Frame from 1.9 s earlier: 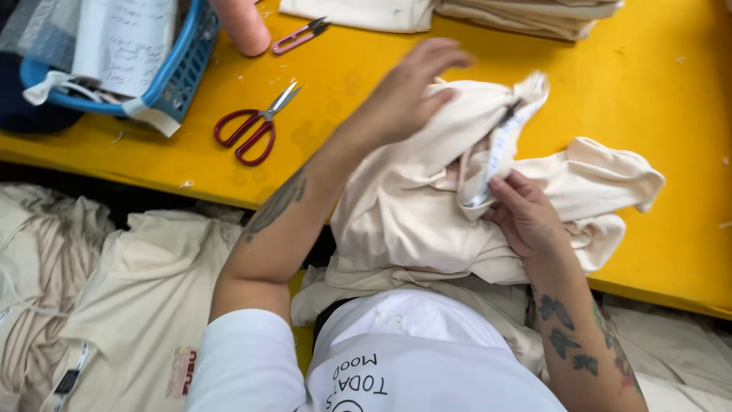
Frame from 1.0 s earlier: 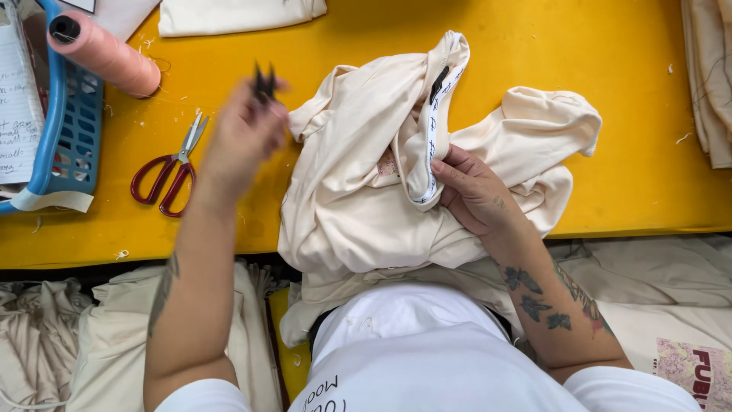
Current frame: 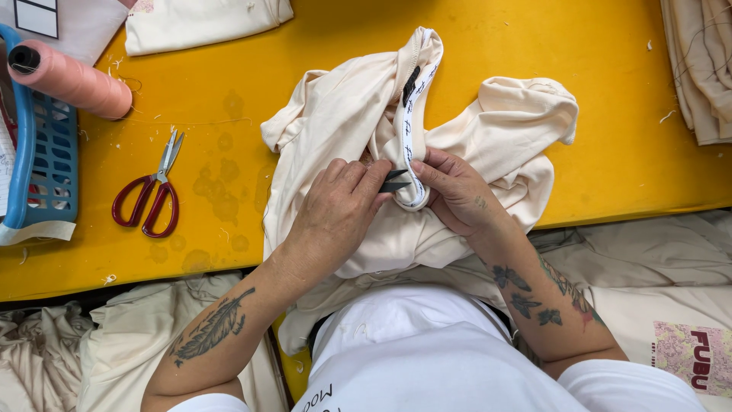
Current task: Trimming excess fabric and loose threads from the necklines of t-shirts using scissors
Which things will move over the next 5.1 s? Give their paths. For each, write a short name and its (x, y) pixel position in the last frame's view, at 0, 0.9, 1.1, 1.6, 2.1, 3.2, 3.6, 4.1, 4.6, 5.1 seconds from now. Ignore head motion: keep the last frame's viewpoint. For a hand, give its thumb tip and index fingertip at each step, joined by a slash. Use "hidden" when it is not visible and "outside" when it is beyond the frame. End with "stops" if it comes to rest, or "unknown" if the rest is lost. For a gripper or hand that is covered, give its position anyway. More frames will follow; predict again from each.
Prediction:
pink thread snips: (388, 182) (395, 182) (397, 182) (397, 179) (401, 178) (386, 172) (391, 200) (382, 186) (396, 183) (394, 174)
left hand: (392, 194)/(392, 163) (396, 192)/(396, 171) (393, 189)/(397, 172) (397, 188)/(401, 162) (395, 183)/(401, 164) (405, 191)/(398, 148) (400, 176)/(399, 174) (396, 175)/(398, 171) (397, 178)/(395, 172) (397, 183)/(398, 152)

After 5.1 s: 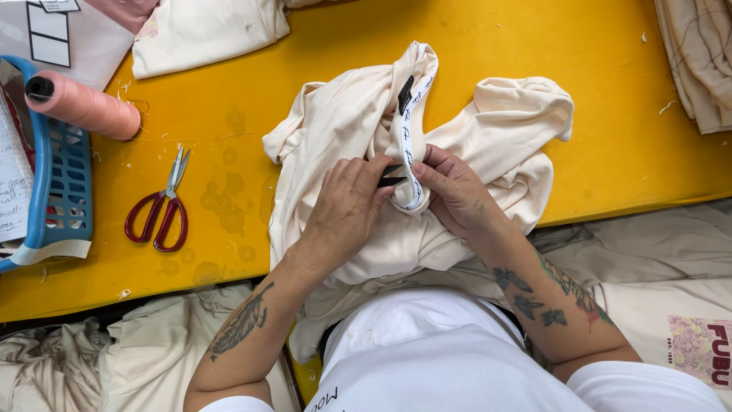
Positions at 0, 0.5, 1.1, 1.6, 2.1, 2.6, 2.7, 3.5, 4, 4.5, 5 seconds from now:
cream FUBU t-shirt: (395, 154) (394, 155) (395, 157) (395, 157) (395, 151) (393, 151) (395, 151) (419, 164) (405, 172) (401, 165) (404, 164)
pink thread snips: (387, 177) (395, 172) (401, 177) (401, 178) (380, 180) (384, 186) (383, 178) (392, 188) (351, 157) (393, 210) (383, 200)
left hand: (394, 186)/(394, 156) (395, 180)/(400, 161) (395, 184)/(403, 160) (395, 185)/(402, 160) (403, 178)/(400, 161) (398, 173)/(395, 171) (397, 174)/(393, 165) (412, 186)/(403, 165) (369, 139)/(371, 148) (420, 186)/(421, 175) (418, 184)/(415, 179)
right hand: (408, 163)/(403, 161) (408, 165)/(403, 162) (410, 167)/(403, 162) (411, 169)/(405, 163) (409, 166)/(404, 159) (401, 171)/(404, 166) (402, 169)/(401, 161) (426, 162)/(413, 156) (420, 160)/(413, 153) (428, 165)/(422, 161) (429, 166)/(419, 165)

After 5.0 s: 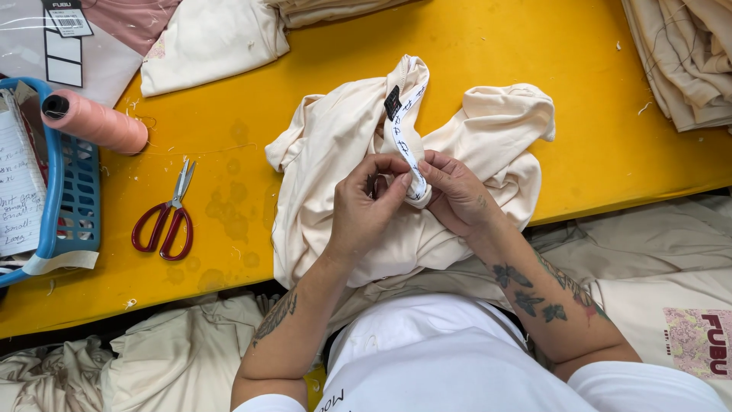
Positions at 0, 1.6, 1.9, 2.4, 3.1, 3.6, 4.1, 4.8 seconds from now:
cream FUBU t-shirt: (395, 160) (389, 180) (327, 62) (417, 279) (385, 195) (385, 172) (387, 177) (387, 171)
pink thread snips: (373, 187) hidden hidden (160, 140) stops
left hand: (407, 175)/(404, 171) (250, 151)/(238, 134) (298, 205)/(308, 189) (152, 261)/(200, 271) (242, 221)/(249, 190) (299, 103)/(301, 89) (274, 92)/(277, 81) (368, 145)/(370, 138)
right hand: (419, 163)/(410, 163) (621, 117)/(646, 130) (658, 155)/(685, 169) (729, 2)/(717, 28) (544, 146)/(550, 113) (454, 64)/(453, 43) (468, 59)/(462, 35) (400, 140)/(396, 143)

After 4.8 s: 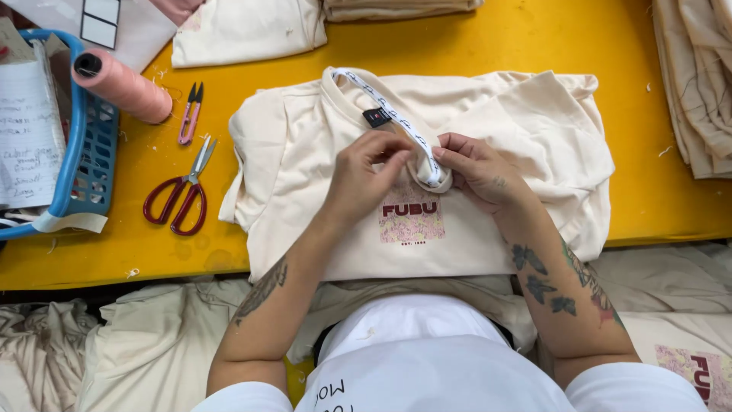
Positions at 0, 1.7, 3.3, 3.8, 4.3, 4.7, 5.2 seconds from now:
cream FUBU t-shirt: (417, 177) (405, 183) (398, 169) (407, 167) stops
red-handled scissors: (186, 187) (186, 187) (297, 145) (355, 148) (355, 152) (365, 155) (373, 152)
right hand: (433, 150)/(428, 151) (425, 161)/(420, 164) (432, 163)/(423, 162) stops

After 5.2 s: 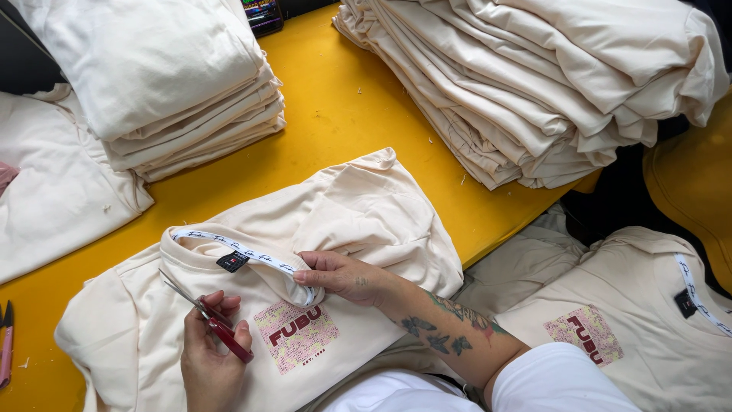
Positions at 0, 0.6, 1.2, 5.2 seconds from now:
cream FUBU t-shirt: (269, 292) (279, 289) (279, 295) (286, 283)
red-handled scissors: (209, 316) (247, 324) (257, 315) hidden
left hand: (242, 326)/(219, 297) (241, 355)/(231, 318) (239, 346)/(238, 314) unknown
right hand: (296, 276)/(283, 277) (304, 254)/(296, 253) (301, 259)/(296, 262) (308, 279)/(296, 275)

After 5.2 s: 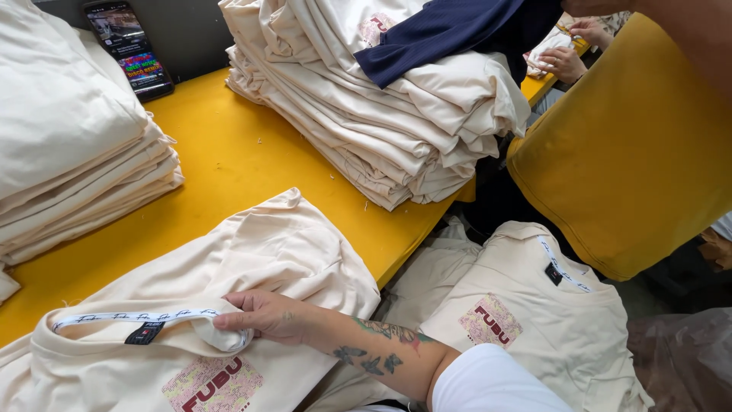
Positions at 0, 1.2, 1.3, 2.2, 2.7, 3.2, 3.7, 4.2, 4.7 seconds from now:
cream FUBU t-shirt: (194, 332) (139, 383) (134, 388) outside outside outside outside hidden hidden
right hand: (219, 321)/(206, 322) (351, 195)/(346, 187) (330, 229)/(330, 215) (367, 250)/(375, 243) unknown

